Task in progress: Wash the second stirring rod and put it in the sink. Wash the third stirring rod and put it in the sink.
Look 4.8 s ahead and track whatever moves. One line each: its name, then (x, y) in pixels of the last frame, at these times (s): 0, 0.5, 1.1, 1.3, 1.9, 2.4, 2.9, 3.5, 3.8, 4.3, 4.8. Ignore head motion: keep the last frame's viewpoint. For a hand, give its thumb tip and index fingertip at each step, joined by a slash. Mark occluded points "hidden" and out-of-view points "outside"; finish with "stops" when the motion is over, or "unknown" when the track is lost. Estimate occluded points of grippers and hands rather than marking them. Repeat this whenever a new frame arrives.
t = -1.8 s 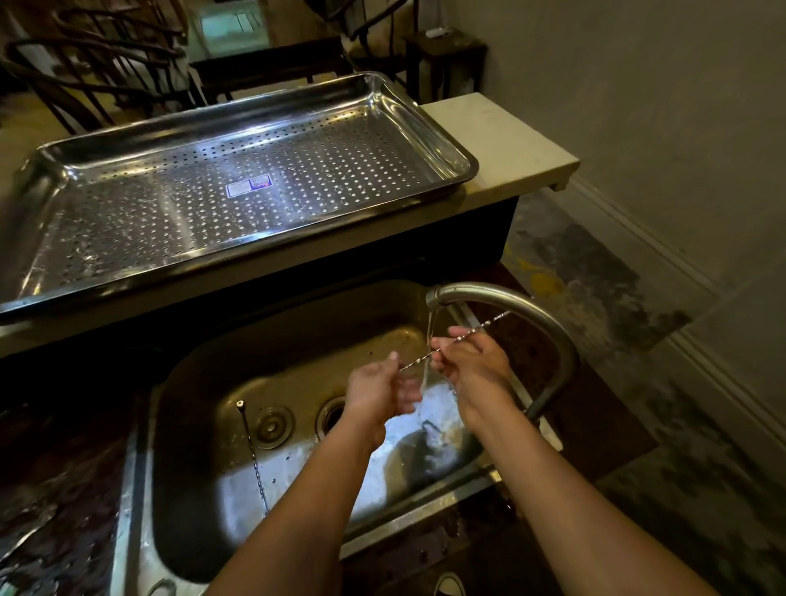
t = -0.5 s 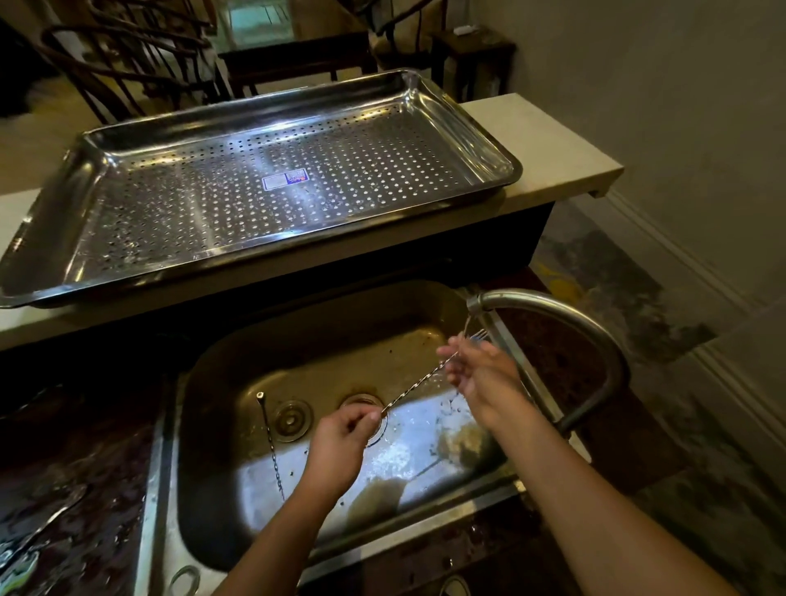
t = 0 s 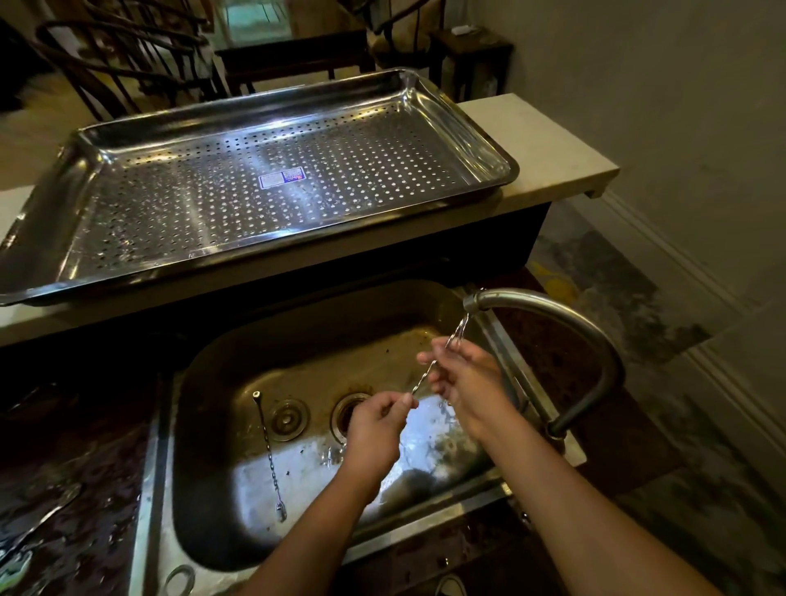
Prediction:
twisted metal stirring rod: (426, 374) (385, 411) (325, 449) (305, 455) (254, 457) stops
twisted metal stirring rod: (27, 536) (27, 536) (27, 536) (27, 536) (27, 536) (27, 536) (9, 570) (14, 568) (47, 547) (186, 509) (328, 467)
left hand: (407, 397)/(418, 409) (311, 425)/(319, 421) (196, 555)/(181, 516) (191, 550)/(178, 508) (186, 555)/(175, 511) (166, 552)/(153, 509) outside outside outside (140, 548)/(143, 537) (307, 492)/(314, 483)
right hand: (432, 348)/(429, 346) (436, 391)/(436, 387) (323, 468)/(324, 474) (291, 473)/(290, 476) (232, 495)/(244, 509) (279, 528)/(289, 537) (275, 523)/(293, 535) (274, 526)/(290, 534) (276, 527)/(290, 532) (284, 524)/(294, 522) (373, 435)/(365, 438)

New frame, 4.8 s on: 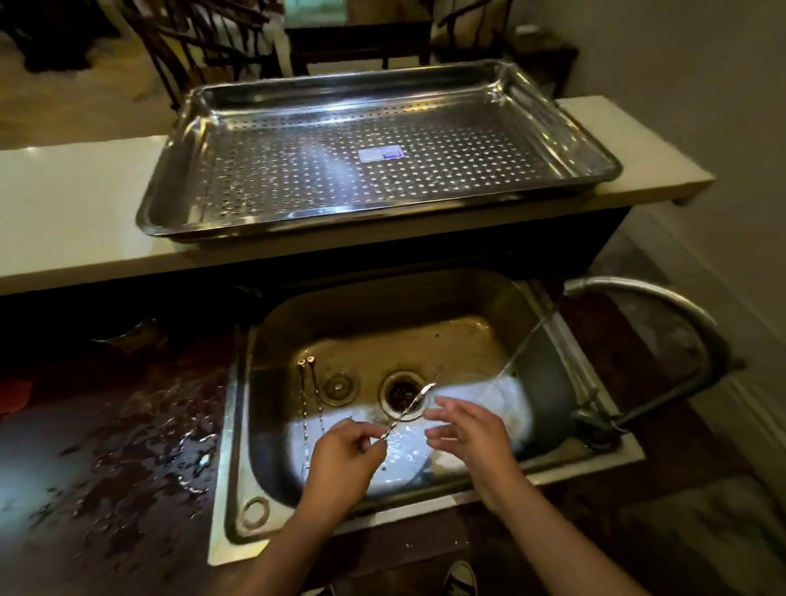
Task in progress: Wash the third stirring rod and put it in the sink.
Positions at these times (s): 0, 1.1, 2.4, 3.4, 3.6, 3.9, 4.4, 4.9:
twisted metal stirring rod: (388, 431) (450, 422) (467, 399) (470, 389) (476, 390) (478, 389) (485, 381) (484, 380)
left hand: (381, 446)/(392, 438) (439, 434)/(450, 431) (462, 402)/(466, 401) (462, 393)/(470, 396) (463, 396)/(478, 404) (464, 394)/(477, 403) (471, 388)/(485, 397) (478, 379)/(489, 387)
right hand: (444, 404)/(434, 406) (495, 385)/(501, 379) (505, 355)/(507, 348) (519, 346)/(511, 336) (514, 349)/(511, 334) (506, 349)/(505, 338) (527, 325)/(512, 325) (500, 337)/(498, 337)

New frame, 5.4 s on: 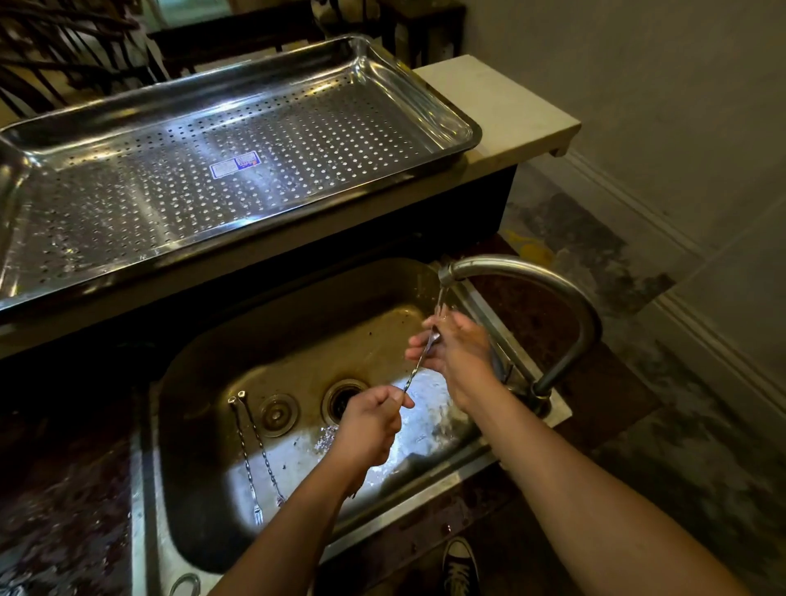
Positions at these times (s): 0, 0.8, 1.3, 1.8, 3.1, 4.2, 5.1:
twisted metal stirring rod: (407, 387) (416, 352) (426, 348) (430, 327) (409, 349) (390, 373) (436, 319)
left hand: (395, 394)/(407, 408) (413, 355)/(425, 370) (420, 352)/(423, 346) (430, 313)/(435, 308) (350, 362)/(361, 364) (346, 408)/(355, 414) (426, 332)/(440, 339)
right hand: (437, 311)/(425, 325) (415, 327)/(414, 318) (437, 304)/(425, 313) (427, 332)/(410, 320) (433, 331)/(495, 315) (429, 322)/(425, 326) (449, 284)/(433, 280)

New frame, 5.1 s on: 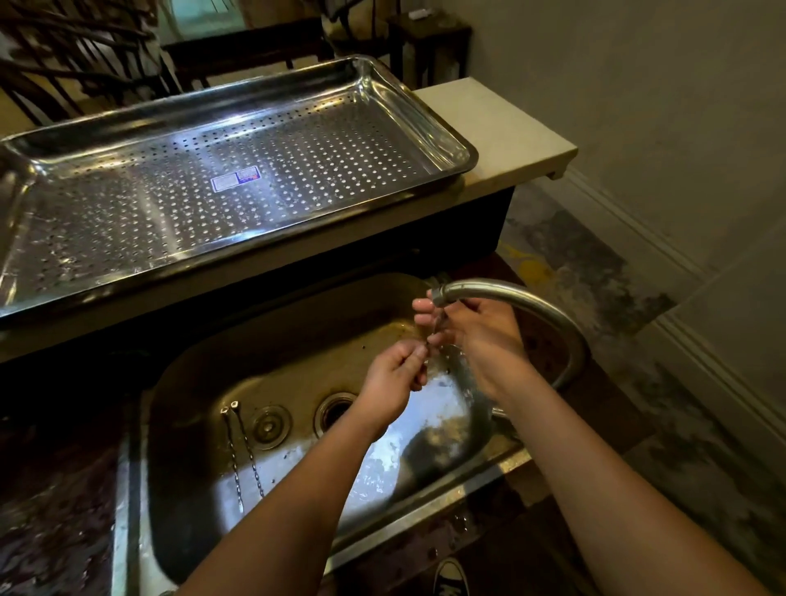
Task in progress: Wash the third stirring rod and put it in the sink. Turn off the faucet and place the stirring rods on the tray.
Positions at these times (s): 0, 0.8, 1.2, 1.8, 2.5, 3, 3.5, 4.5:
twisted metal stirring rod: (430, 338) (424, 370) (401, 370) (432, 358) (409, 336) (342, 386) (238, 458) (238, 473)
left hand: (420, 350)/(433, 358) (385, 375)/(405, 398) (340, 364)/(332, 357) (437, 311)/(440, 315) (387, 288)/(396, 285) (331, 373)/(337, 371) (237, 477)/(247, 471) (249, 509)/(250, 497)
right hand: (443, 303)/(427, 299) (469, 303)/(460, 297) (442, 374)/(441, 370) (420, 358)/(407, 365) (417, 342)/(408, 361) (379, 415)/(384, 436) (375, 471)/(381, 477) (373, 471)/(385, 475)

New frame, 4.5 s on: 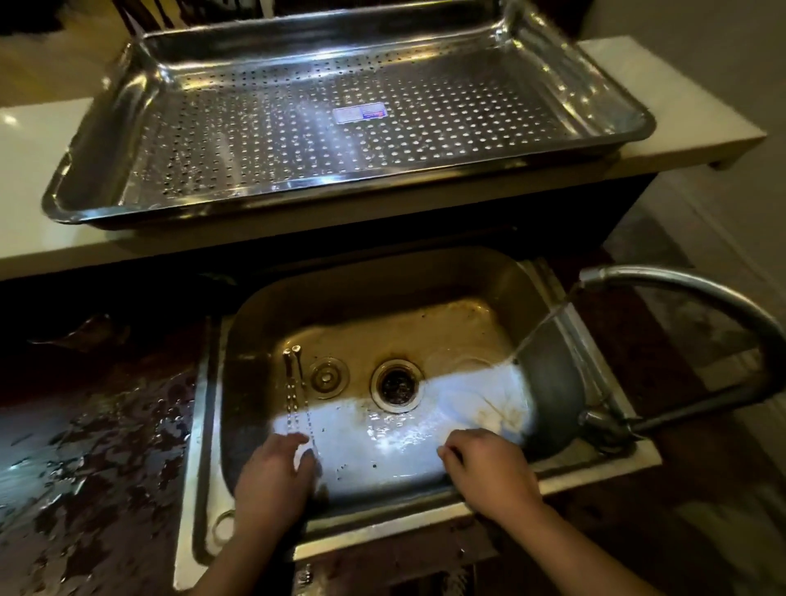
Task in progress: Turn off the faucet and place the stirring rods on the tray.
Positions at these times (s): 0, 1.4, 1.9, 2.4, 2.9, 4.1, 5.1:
twisted metal stirring rod: (307, 415) (307, 415) (307, 415) (307, 415) (307, 415) (314, 413) (358, 204)
left hand: (310, 453)/(310, 441) (322, 471)/(311, 448) (322, 475)/(314, 448) (311, 482)/(301, 453) (235, 441)/(213, 402) (214, 405)/(190, 374) (212, 405)/(186, 374)
right hand: (442, 447)/(451, 453) (615, 406)/(594, 391) (614, 409)/(595, 398) (496, 402)/(497, 391) (384, 413)/(385, 398) (307, 415)/(312, 424) (323, 224)/(329, 229)

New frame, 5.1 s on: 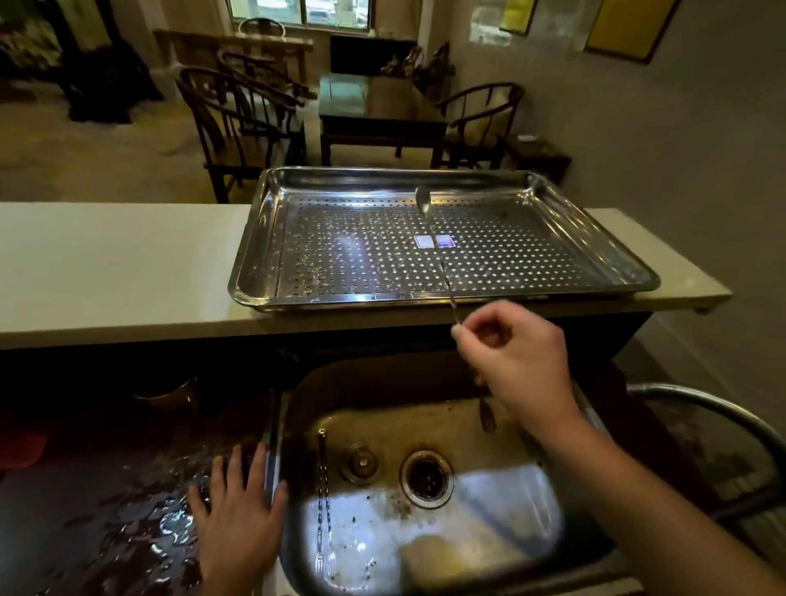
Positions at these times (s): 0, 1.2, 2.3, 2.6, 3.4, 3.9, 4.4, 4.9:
twisted metal stirring rod: (456, 313) (449, 247) stops
twisted metal stirring rod: (328, 501) (328, 501) (332, 493) (339, 493) (406, 278) (415, 254) stops
right hand: (458, 330)/(463, 335) (439, 235)/(443, 239) (336, 507)/(334, 508) (340, 509)/(340, 511) (406, 292)/(401, 277) (414, 253)/(416, 254) (410, 237)/(407, 239) (332, 369)/(334, 370)

